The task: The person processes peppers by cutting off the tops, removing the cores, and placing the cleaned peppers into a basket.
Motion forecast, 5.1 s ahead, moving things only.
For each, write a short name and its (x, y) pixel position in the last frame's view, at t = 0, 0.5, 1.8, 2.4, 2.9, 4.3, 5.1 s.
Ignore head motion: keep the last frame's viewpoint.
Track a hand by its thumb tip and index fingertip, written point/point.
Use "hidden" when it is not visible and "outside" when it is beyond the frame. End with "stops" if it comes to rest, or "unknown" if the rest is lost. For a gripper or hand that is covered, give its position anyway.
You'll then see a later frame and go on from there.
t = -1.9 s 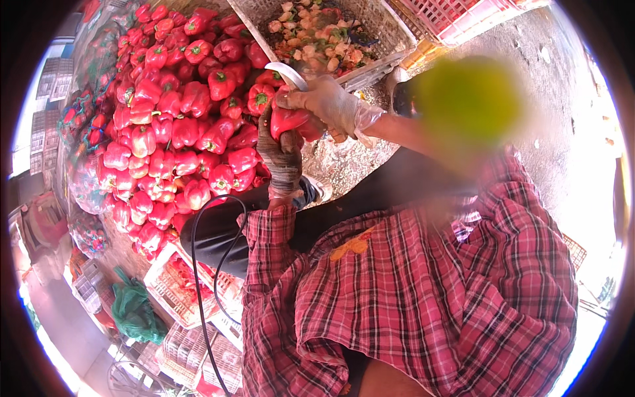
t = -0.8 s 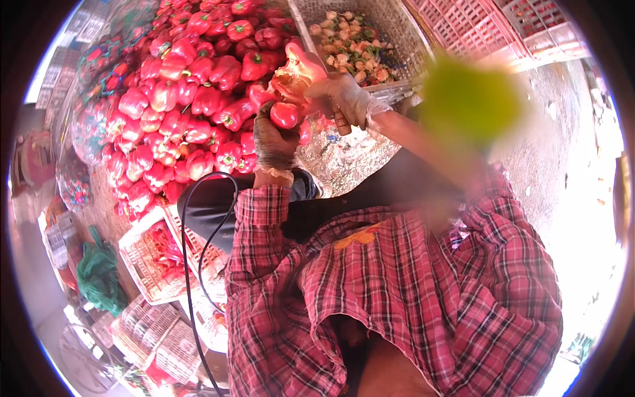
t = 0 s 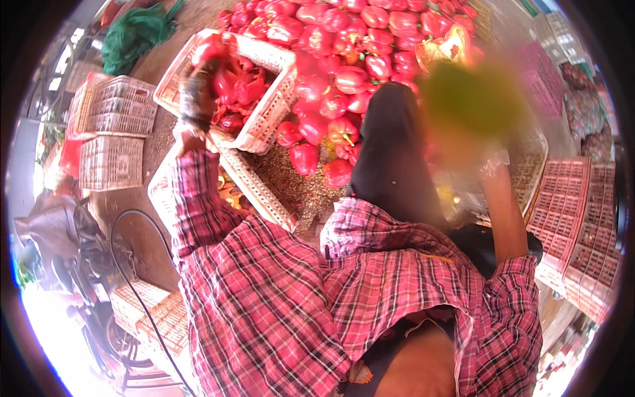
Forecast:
curved knife: hidden (244, 171) (219, 230) (236, 218) hidden (525, 87) (560, 199)
red-orange bell pepper: (443, 52) (237, 174) (243, 270) (206, 267) hidden hidden hidden
red bell pepper: hidden hidden hidden hidden hidden (486, 68) (562, 191)
left hand: (222, 60)/(225, 56) (241, 182)/(258, 166) (233, 288)/(235, 268) (201, 288)/(198, 273) (250, 136)/(237, 131) (483, 74)/(478, 50) (560, 198)/(565, 176)
right hand: (453, 89)/(447, 96) (271, 185)/(257, 162) (238, 236)/(233, 223) (236, 233)/(234, 223) (391, 129)/(388, 121) (513, 94)/(507, 99) (554, 211)/(563, 207)

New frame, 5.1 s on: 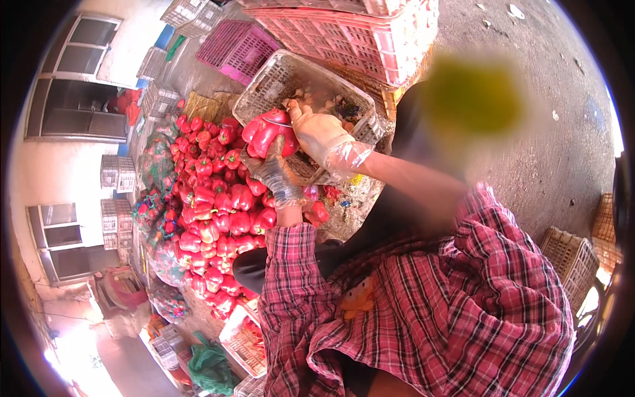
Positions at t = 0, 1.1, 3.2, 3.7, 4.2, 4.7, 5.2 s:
curved knife: (284, 125) hidden (289, 152) (280, 182) (297, 190) (308, 144) (241, 252)
red bell pepper: (270, 134) (297, 154) (286, 178) (291, 196) (307, 199) (293, 233) (251, 272)
left hand: (278, 137)/(249, 136) (304, 161)/(274, 149) (269, 177)/(281, 162) (279, 193)/(284, 181) (318, 210)/(310, 197) (298, 242)/(280, 224) (247, 280)/(251, 275)
right hand: (305, 128)/(296, 103) (318, 152)/(320, 155) (281, 174)/(283, 173) (296, 194)/(277, 173) (310, 196)/(313, 186) (301, 171)/(308, 160) (245, 260)/(256, 261)

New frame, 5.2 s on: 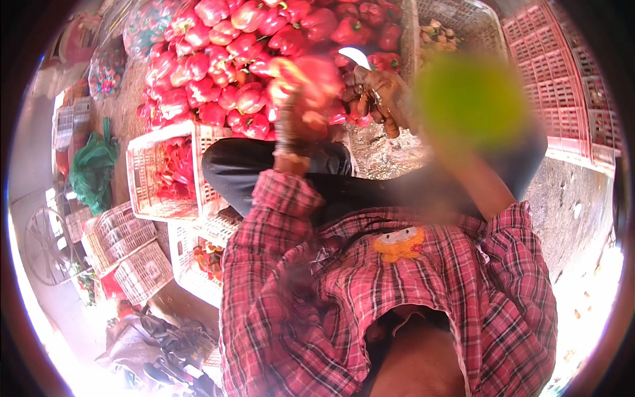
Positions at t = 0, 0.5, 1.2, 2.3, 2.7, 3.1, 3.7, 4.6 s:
curved knife: (359, 61) (380, 50) (405, 40) (463, 82) (457, 73) (461, 71) (478, 69) (429, 66)
red bell pepper: hidden (249, 95) (254, 45) (429, 55) (442, 70) (439, 74) (442, 69) (431, 90)
left hand: (290, 92)/(300, 91) (207, 105)/(211, 114) (254, 50)/(237, 48) (420, 57)/(417, 44) (440, 76)/(442, 68) (428, 80)/(433, 74) (426, 80)/(420, 63) (413, 85)/(419, 82)
right hand: (358, 74)/(351, 88) (394, 68)/(392, 75) (411, 70)/(408, 63) (449, 93)/(456, 82) (441, 89)/(449, 82) (439, 83)/(450, 58) (465, 71)/(462, 71) (422, 96)/(430, 95)

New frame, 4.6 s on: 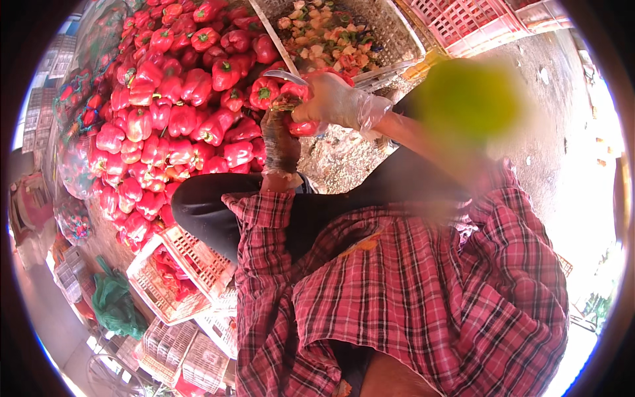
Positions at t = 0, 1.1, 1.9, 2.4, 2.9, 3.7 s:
curved knife: (291, 78) (325, 22) (286, 74) (265, 108) (252, 101) (229, 88)
red bell pepper: (310, 101) (302, 101) (320, 145) (187, 170) hidden hidden
left hand: (291, 108)/(296, 99) (275, 100)/(296, 86) (312, 131)/(319, 126) (170, 189)/(172, 177) (163, 235)/(163, 229) (216, 107)/(180, 79)
right hand: (302, 117)/(313, 106) (308, 46)/(310, 55) (348, 73)/(339, 62) (264, 146)/(259, 120) (298, 109)/(304, 108) (244, 97)/(247, 89)

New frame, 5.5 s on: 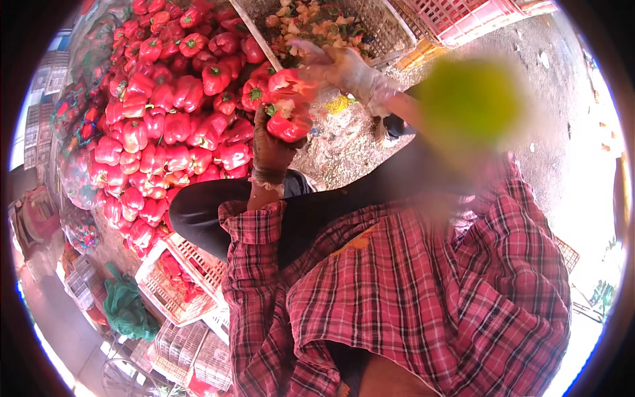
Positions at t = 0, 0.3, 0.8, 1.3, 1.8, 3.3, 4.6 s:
curved knife: (312, 51) (279, 86) (263, 97) hidden hidden hidden (284, 67)
red bell pepper: hidden hidden hidden hidden hidden (228, 239) (248, 106)
left hand: (262, 108)/(287, 98) (274, 109)/(279, 93) (264, 121)/(271, 103) (261, 114)/(281, 106) (333, 171)/(332, 161) (219, 242)/(222, 236) (236, 103)/(236, 92)
right hand: (305, 72)/(299, 59) (279, 120)/(280, 102) (272, 127)/(282, 113) (282, 84)/(285, 56) (307, 80)/(303, 66) (298, 141)/(305, 143) (287, 98)/(287, 79)

